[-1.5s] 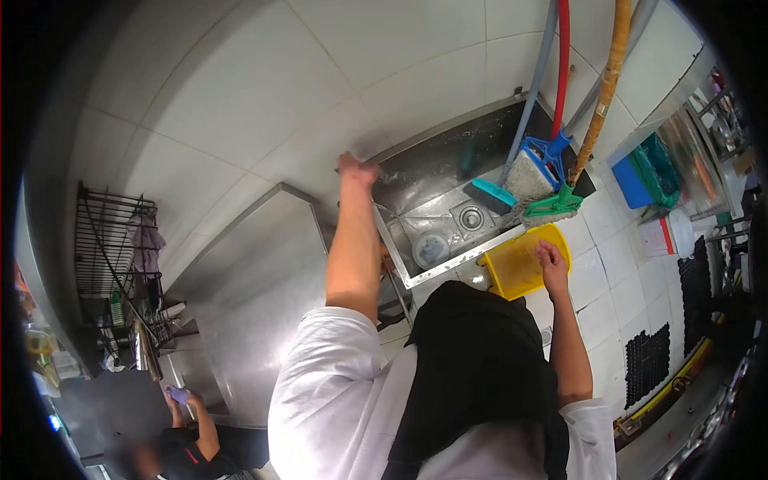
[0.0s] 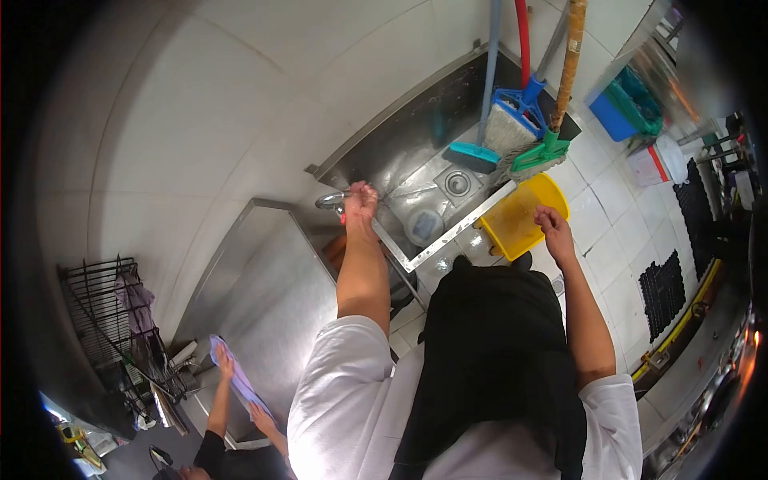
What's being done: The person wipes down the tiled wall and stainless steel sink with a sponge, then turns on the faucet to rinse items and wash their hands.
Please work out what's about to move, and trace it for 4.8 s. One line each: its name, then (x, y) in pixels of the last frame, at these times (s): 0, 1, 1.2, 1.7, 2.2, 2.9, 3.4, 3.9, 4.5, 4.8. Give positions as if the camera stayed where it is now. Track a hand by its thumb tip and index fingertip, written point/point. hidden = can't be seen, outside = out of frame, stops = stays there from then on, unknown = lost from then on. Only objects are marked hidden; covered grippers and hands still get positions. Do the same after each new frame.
left hand: (356, 176)/(354, 187) (320, 157)/(332, 150) (293, 156)/(308, 143) (364, 171)/(375, 168) (353, 179)/(356, 186) (355, 173)/(354, 179) (389, 192)/(392, 185) (429, 221)/(427, 223) (436, 232)/(433, 226) (441, 229)/(439, 224)

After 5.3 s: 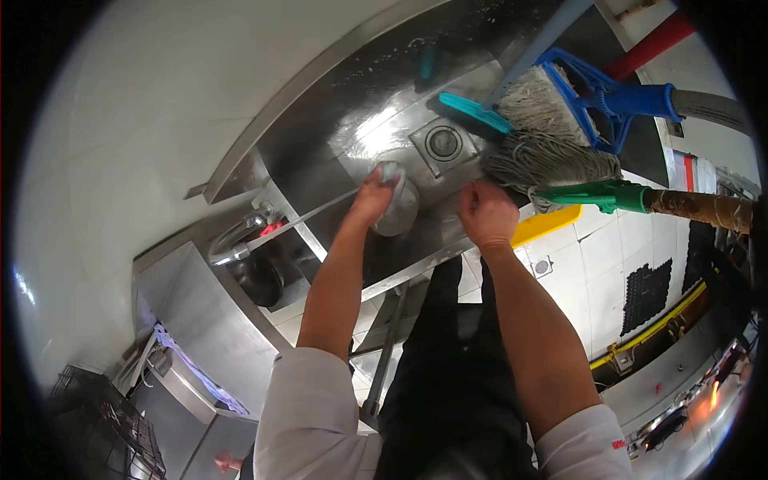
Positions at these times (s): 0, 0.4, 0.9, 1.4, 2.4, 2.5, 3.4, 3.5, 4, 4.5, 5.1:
dark green sponge: (391, 176) (395, 145) (404, 167) (356, 174) (373, 160) stops
left hand: (400, 181)/(390, 160) (403, 134)/(396, 140) (423, 171)/(405, 160) (351, 165)/(340, 165) (315, 178)/(318, 173) (309, 180)/(315, 174) (314, 179)/(328, 173) (328, 188)/(339, 180) (311, 185)/(311, 180) (338, 180)/(347, 176) (339, 177)/(343, 169)
right hand: (469, 184)/(474, 189) (471, 184)/(474, 186) (468, 182)/(472, 188) (469, 183)/(474, 190) (463, 184)/(469, 186) (448, 184)/(453, 182) (295, 190)/(310, 173) (307, 189)/(324, 173) (416, 195)/(414, 175) (457, 195)/(460, 189) (456, 196)/(459, 194)

